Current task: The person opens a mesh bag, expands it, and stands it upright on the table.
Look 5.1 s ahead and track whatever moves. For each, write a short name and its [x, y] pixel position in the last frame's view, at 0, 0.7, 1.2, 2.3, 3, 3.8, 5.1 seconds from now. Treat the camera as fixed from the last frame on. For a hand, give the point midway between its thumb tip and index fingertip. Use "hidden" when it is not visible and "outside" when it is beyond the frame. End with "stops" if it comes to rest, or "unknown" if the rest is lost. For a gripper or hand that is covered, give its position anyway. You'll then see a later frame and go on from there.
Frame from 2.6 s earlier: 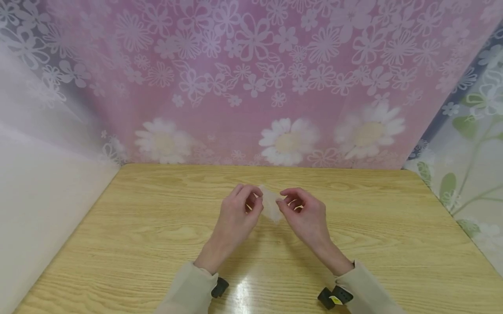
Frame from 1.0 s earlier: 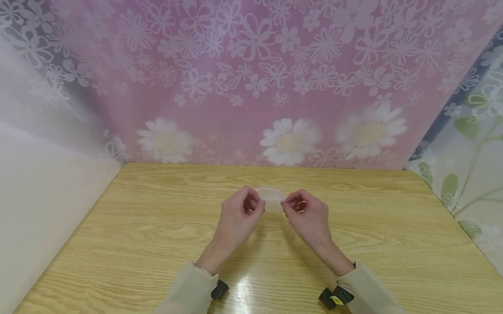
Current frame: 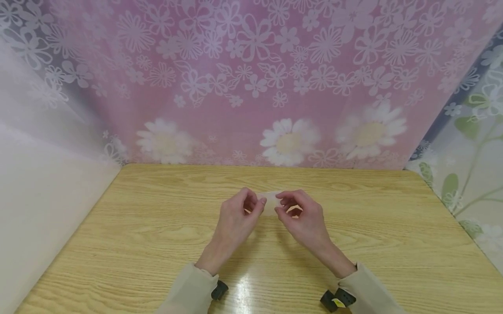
small white translucent mesh bag: [270, 203] [273, 198] [268, 187] [271, 192] [264, 190] [267, 190] [274, 198]
left hand: [267, 203] [272, 205] [260, 191] [263, 194] [257, 191] [259, 193] [265, 197]
right hand: [282, 203] [287, 200] [287, 202] [293, 201] [288, 203] [290, 199] [300, 191]

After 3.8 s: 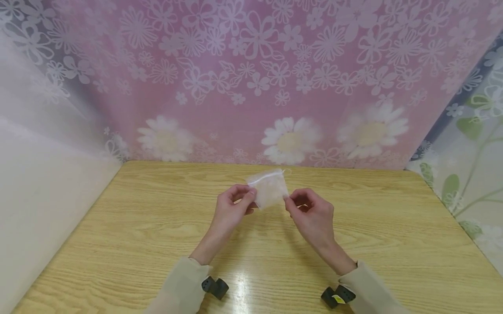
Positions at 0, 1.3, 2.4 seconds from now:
small white translucent mesh bag: [269, 188] [275, 196] [270, 208]
left hand: [261, 191] [266, 196] [261, 207]
right hand: [291, 198] [301, 190] [292, 206]

